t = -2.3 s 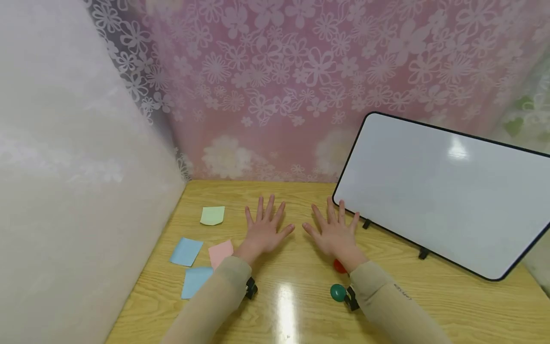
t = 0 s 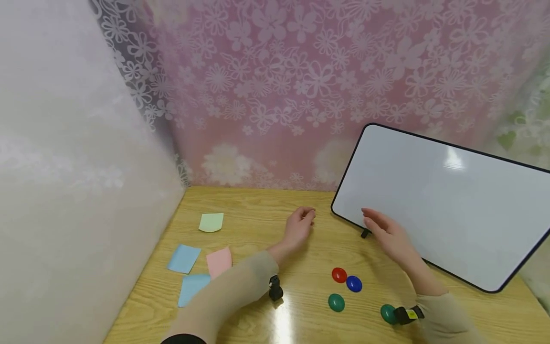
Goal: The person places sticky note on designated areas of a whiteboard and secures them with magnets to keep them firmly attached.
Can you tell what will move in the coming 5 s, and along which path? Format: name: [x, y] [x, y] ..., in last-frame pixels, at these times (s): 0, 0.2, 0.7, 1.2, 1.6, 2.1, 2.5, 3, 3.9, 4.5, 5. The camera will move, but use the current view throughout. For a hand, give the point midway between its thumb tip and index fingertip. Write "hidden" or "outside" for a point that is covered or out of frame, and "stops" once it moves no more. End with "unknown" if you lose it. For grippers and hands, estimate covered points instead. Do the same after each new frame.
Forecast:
black-framed whiteboard: [441, 203] [441, 203] [441, 203] [441, 203] [443, 203] [443, 203] [444, 203] [440, 203] [419, 200] [397, 197] [376, 193]
left hand: [320, 210] [327, 207] [335, 197] [343, 193] [344, 191] [344, 192] [342, 193] [339, 197] [325, 204] [308, 206] [293, 207]
right hand: [369, 214] [392, 213] [458, 212] outside outside [544, 247] [538, 250] [532, 253] [505, 244] [476, 232] [451, 228]

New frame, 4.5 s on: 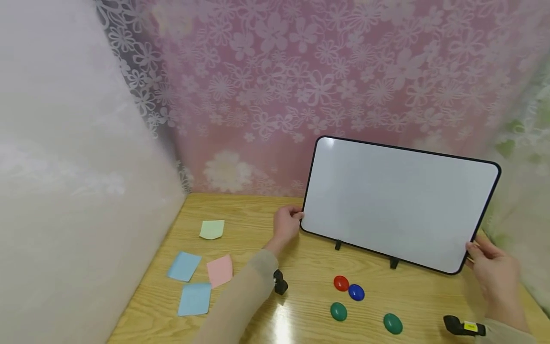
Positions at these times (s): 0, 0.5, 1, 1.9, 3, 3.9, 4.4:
black-framed whiteboard: [396, 203] [376, 199] [353, 197] [327, 195] [317, 196] stops
left hand: [309, 211] [294, 213] [276, 215] [257, 219] [246, 221] [230, 246] [233, 258]
right hand: [475, 238] [450, 234] [424, 229] [398, 222] [388, 223] [386, 275] [390, 304]

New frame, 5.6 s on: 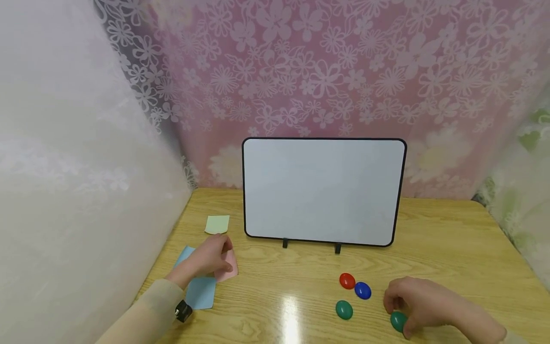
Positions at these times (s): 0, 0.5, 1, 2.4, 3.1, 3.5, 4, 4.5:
pink sticky note: [228, 268] [228, 267] [227, 265] [224, 260] [224, 260] [223, 259] [224, 257] [227, 254]
round green magnet: [399, 321] [397, 314] [395, 312] [390, 302] [390, 300] [390, 296] [390, 291] [389, 284]
left hand: [239, 258] [239, 257] [237, 259] [233, 252] [231, 254] [229, 251] [226, 249] [230, 245]
right hand: [402, 322] [399, 317] [396, 314] [392, 306] [391, 303] [391, 298] [390, 290] [391, 284]

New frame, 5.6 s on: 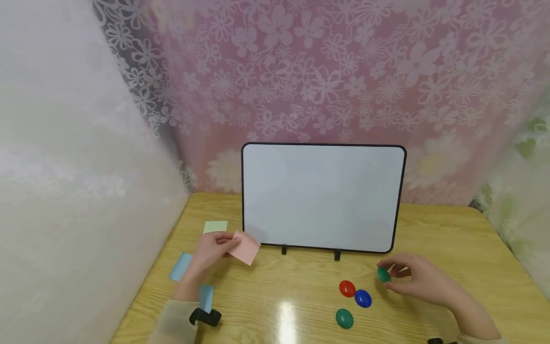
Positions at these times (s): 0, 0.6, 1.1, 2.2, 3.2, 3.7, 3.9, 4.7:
pink sticky note: [244, 247] [263, 234] [275, 227] [280, 208] [273, 188] [272, 179] stops
round green magnet: [383, 275] [360, 250] [340, 234] [306, 205] [281, 179] [276, 167] [274, 165] [273, 163]
left hand: [245, 238] [261, 227] [274, 222] [280, 203] [274, 182] [273, 171] stops
right hand: [385, 275] [361, 251] [344, 236] [310, 207] [286, 180] [281, 167] [279, 166] [277, 164]

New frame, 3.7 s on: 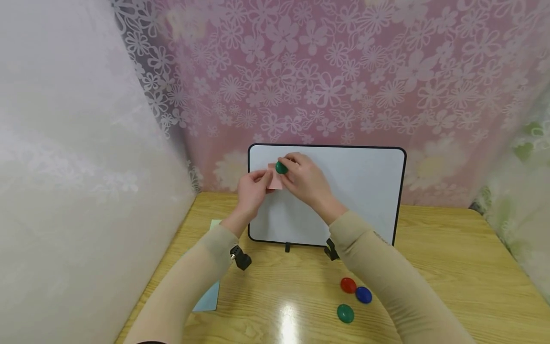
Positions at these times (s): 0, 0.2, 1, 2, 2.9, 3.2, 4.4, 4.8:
left hand: [278, 171] [277, 171] [275, 169] [277, 169] [277, 171] [275, 174] [273, 192] [278, 202]
right hand: [285, 167] [284, 166] [281, 164] [282, 163] [284, 163] [285, 163] [297, 181] [298, 199]

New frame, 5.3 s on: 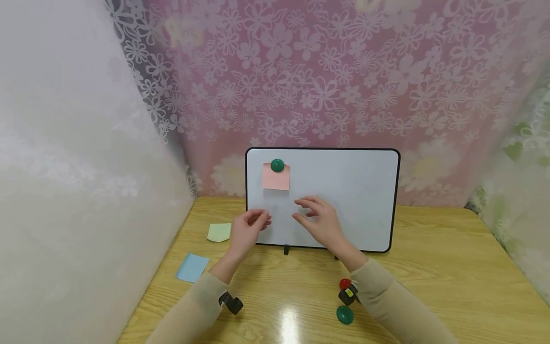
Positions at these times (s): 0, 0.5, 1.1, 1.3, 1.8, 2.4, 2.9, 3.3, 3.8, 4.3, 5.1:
left hand: [275, 212] [288, 229] [288, 250] [285, 256] [272, 265] [259, 271] [244, 274] [236, 283] [230, 289] [225, 295] [222, 297]
right hand: [299, 209] [307, 223] [321, 245] [328, 250] [343, 257] [353, 269] [363, 279] [366, 285] [367, 290] [369, 293] [365, 299]

